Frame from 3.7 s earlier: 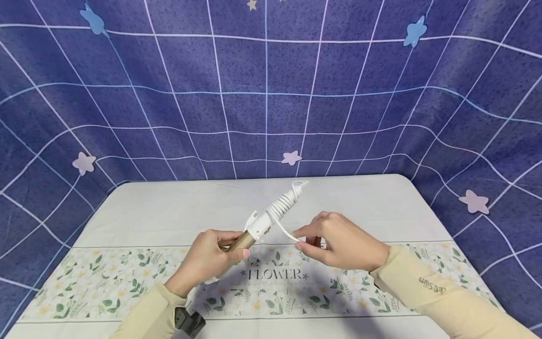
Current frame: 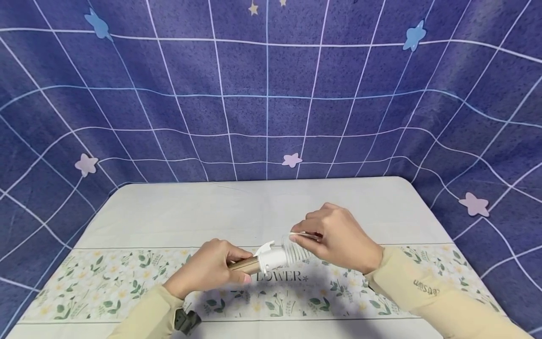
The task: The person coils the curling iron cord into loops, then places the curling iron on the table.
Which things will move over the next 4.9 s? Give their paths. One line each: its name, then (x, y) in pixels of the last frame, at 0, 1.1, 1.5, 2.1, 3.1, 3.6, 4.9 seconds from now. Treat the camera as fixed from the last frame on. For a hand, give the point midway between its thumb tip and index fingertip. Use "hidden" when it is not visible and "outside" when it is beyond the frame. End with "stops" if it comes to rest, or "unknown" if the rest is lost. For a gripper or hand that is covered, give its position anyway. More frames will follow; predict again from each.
white and gold curling iron with cord: (271, 259) (265, 235) (268, 234) (270, 235) (283, 275) (284, 288) (277, 261)
left hand: (249, 270) (244, 250) (248, 250) (250, 252) (258, 284) (258, 295) (254, 272)
right hand: (286, 236) (286, 252) (291, 258) (302, 261) (300, 237) (299, 234) (291, 229)

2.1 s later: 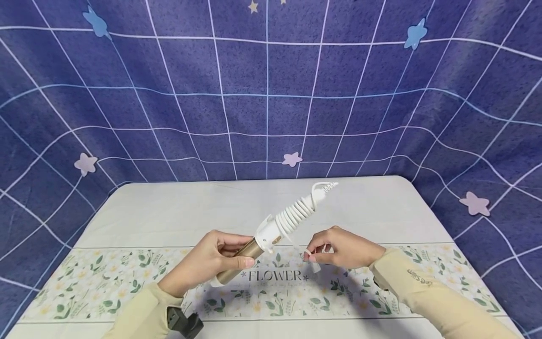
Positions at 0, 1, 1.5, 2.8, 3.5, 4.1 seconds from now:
white and gold curling iron with cord: (270, 234) (283, 275) (284, 288) (277, 261) (272, 253) (271, 246)
left hand: (250, 252) (258, 284) (258, 295) (254, 272) (253, 265) (251, 259)
right hand: (302, 261) (301, 236) (299, 233) (292, 229) (292, 245) (296, 266)

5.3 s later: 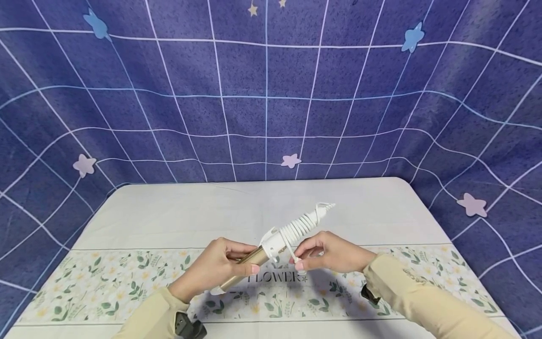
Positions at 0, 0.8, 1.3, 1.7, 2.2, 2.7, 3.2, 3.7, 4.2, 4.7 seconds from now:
white and gold curling iron with cord: (274, 245) (277, 257) (277, 256) (276, 255) (276, 254) (278, 259) (279, 261) (279, 261) (279, 259) (277, 257)
left hand: (254, 260) (255, 270) (257, 268) (257, 268) (257, 267) (259, 271) (258, 272) (262, 273) (261, 270) (259, 265)
right hand: (290, 267) (288, 256) (289, 256) (299, 263) (302, 254) (294, 247) (294, 253) stops

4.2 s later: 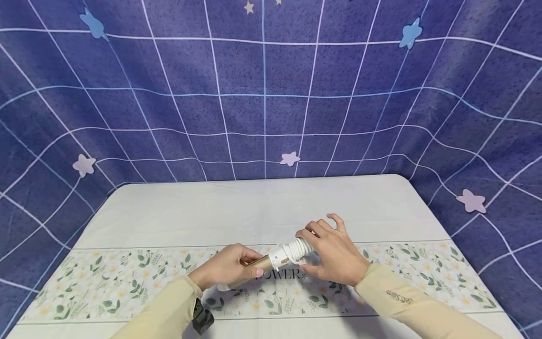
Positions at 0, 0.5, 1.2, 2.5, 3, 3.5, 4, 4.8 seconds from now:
left hand: (261, 267) (258, 263) (256, 263) (253, 262) (253, 263) (253, 265) (252, 263) (248, 238)
right hand: (293, 252) (291, 251) (288, 254) (289, 260) (290, 260) (291, 259) (292, 254) (293, 230)

